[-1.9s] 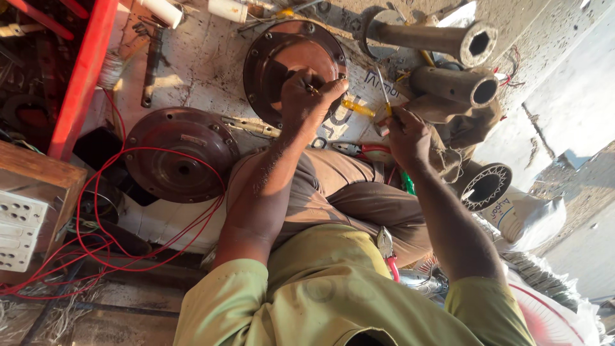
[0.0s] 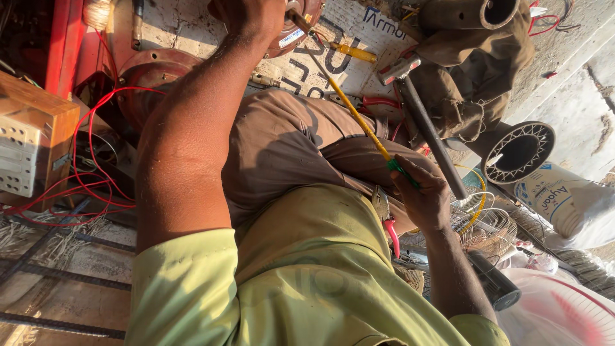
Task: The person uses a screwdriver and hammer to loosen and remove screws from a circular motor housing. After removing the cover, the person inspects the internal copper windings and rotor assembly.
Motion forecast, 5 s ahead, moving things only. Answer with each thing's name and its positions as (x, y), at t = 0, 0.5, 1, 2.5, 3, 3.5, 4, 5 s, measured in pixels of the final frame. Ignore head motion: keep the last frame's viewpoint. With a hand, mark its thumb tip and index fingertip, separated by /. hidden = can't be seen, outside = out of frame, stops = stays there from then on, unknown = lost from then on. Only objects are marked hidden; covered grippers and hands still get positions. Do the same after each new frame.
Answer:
round brown motor housing with shaft: hidden hidden (274, 14) (270, 25) (258, 1) (269, 12) (274, 13) (276, 14)
long yellow screwdriver with green handle: (357, 117) (353, 114) (362, 106) (354, 117) (374, 110) (356, 112) (352, 115) (360, 113)
right hand: (395, 175)/(399, 158) (389, 170)/(392, 156) (399, 164)/(407, 140) (397, 204)/(389, 186) (406, 191)/(408, 171) (400, 174)/(401, 159) (392, 173)/(389, 161) (393, 174)/(398, 150)

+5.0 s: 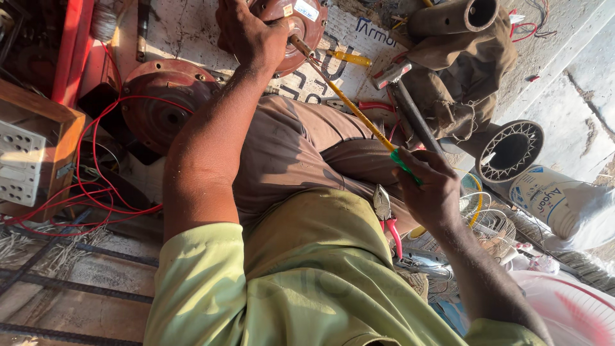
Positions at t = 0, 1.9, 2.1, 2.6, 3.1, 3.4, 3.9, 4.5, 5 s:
round brown motor housing with shaft: (277, 29) (268, 53) (269, 25) (271, 29) (267, 35) (266, 36) (268, 37) (266, 28) (267, 35)
long yellow screwdriver with green handle: (360, 115) (354, 133) (379, 122) (371, 113) (355, 115) (352, 116) (350, 118) (344, 117) (325, 118)
left hand: (287, 22)/outside (267, 27)/(239, 12) (253, 24)/(237, 19) (259, 12)/(245, 11) (266, 8)/outside (267, 11)/(234, 4) (272, 12)/(240, 7) (276, 15)/(249, 8) unknown
right hand: (396, 174)/(400, 150) (402, 203)/(395, 185) (422, 198)/(416, 183) (416, 176)/(422, 154) (398, 172)/(400, 153) (395, 172)/(396, 154) (388, 172)/(389, 149) (385, 201)/(384, 188) (373, 198)/(365, 183)

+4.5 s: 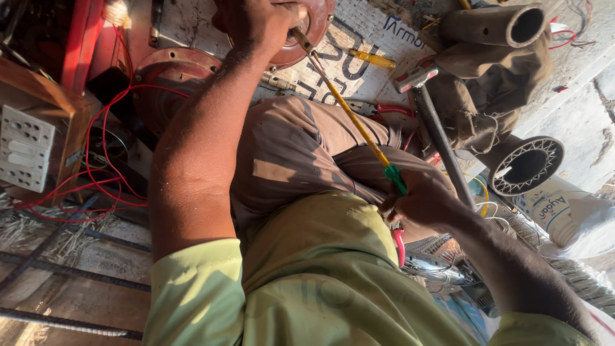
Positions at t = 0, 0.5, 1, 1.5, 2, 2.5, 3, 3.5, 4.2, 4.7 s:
round brown motor housing with shaft: (283, 21) (284, 29) (284, 36) (284, 43) (314, 42) (306, 33) (302, 28) (305, 35) (318, 40) (313, 36)
long yellow screwdriver with green handle: (356, 122) (337, 127) (359, 105) (404, 133) (401, 45) (396, 32) stops
small yellow screwdriver: (370, 58) (370, 58) (370, 58) (370, 58) (370, 58) (370, 58) (375, 80) (403, 58) (375, 75) (371, 59)
right hand: (391, 212)/(391, 199) (380, 210)/(374, 194) (415, 194)/(403, 170) (436, 217)/(430, 198) (407, 108)/(419, 99) (363, 51)/(357, 57) (372, 81)/(373, 67) (386, 69)/(395, 63) (369, 82)/(370, 67) (366, 67)/(368, 51)

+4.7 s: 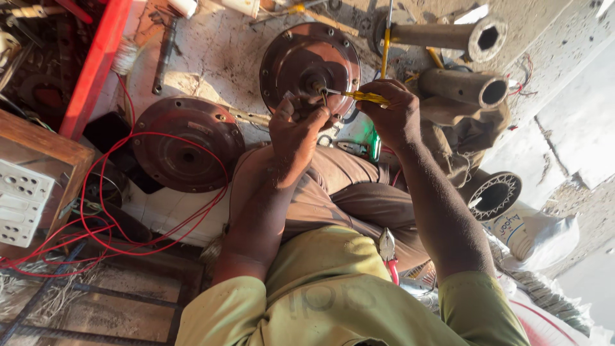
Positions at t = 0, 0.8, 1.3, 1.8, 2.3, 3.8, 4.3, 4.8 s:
round brown motor housing with shaft: (310, 74) (306, 74) (307, 71) (288, 44) (304, 55) (304, 60) (309, 52) (310, 60)
small yellow screwdriver: (363, 96) (333, 106) (312, 142) (328, 114) (327, 133) hidden hidden hidden
hammer with dark metal handle: (417, 154) (417, 154) (417, 154) (417, 154) (407, 163) (392, 174) stops
flanged metal pipe stand with hexagonal hole: (437, 37) (437, 37) (437, 37) (437, 37) (437, 37) outside hidden hidden
left hand: (323, 108)/(316, 101) (314, 75)/(320, 70) (349, 76)/(334, 95) (310, 41)/(294, 58) (335, 70)/(318, 81) (353, 68)/(345, 72) (359, 71)/(343, 66) (346, 88)/(330, 89)
right hand: (360, 104)/(362, 90) (337, 103)/(337, 102) (372, 59)/(380, 62) (322, 118)/(322, 113) (394, 157)/(408, 146) outside unknown

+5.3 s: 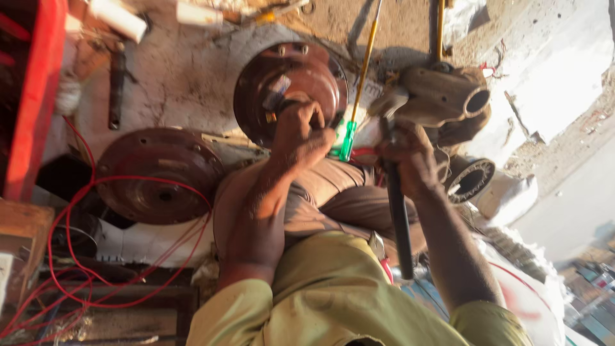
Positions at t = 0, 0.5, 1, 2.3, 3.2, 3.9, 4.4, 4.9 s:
round brown motor housing with shaft: (291, 96) (297, 92) (291, 87) (291, 89) (281, 98) (310, 97) (294, 90) (290, 89)
small yellow screwdriver: hidden hidden (317, 165) (309, 155) (301, 168) (313, 168) (322, 168) (311, 166)
hammer with dark metal handle: (397, 190) (406, 166) (369, 184) (378, 192) (391, 190) (361, 189) (361, 189) (375, 189)
left hand: (325, 131)/(317, 127) (326, 129)/(318, 127) (335, 117)/(320, 118) (321, 109)/(305, 110) (313, 109)/(300, 111) (362, 153)/(351, 151) (331, 96)/(324, 98) (334, 115)/(320, 120)
right hand: (385, 151)/(386, 124) (402, 106)/(390, 97) (374, 135)/(377, 131) (367, 144)/(366, 135) (397, 134)/(387, 129) (340, 47)/(339, 35) (402, 131)/(403, 116) (359, 151)/(375, 132)

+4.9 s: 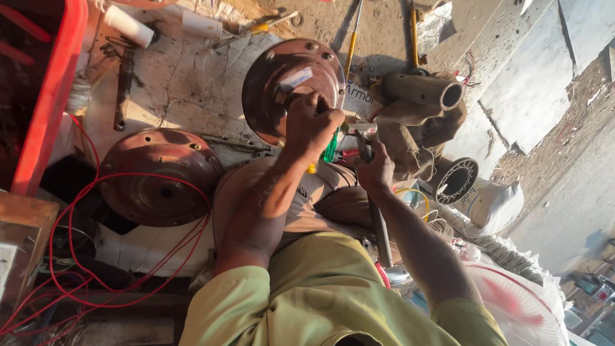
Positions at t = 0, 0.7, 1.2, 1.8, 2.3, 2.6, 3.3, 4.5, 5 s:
round brown motor housing with shaft: (293, 93) (300, 96) (290, 89) (322, 146) (287, 94) (296, 104) (300, 106) (322, 115) (312, 111)
small yellow screwdriver: (312, 165) (326, 154) (319, 148) (321, 152) (322, 156) (318, 161) (311, 170) (387, 151) (371, 153)
hammer with dark metal handle: (373, 192) (478, 124) (385, 194) (372, 196) (372, 196) (382, 200) (380, 200) (387, 193) (387, 193)
left hand: (333, 117)/(321, 121) (329, 108)/(315, 113) (324, 100)/(309, 104) (373, 179)/(366, 175) (329, 120)/(321, 120) (327, 114)/(314, 121) (334, 125)/(326, 129) (304, 103)/(298, 78) (323, 124)/(252, 100)
right hand: (355, 159)/(369, 142) (484, 110)/(460, 106) (385, 145)/(379, 146) (305, 104)/(305, 94) (395, 164)/(403, 154) (364, 172)/(383, 159) (363, 167)/(379, 151) (391, 171)/(388, 163) (380, 170)/(371, 156)

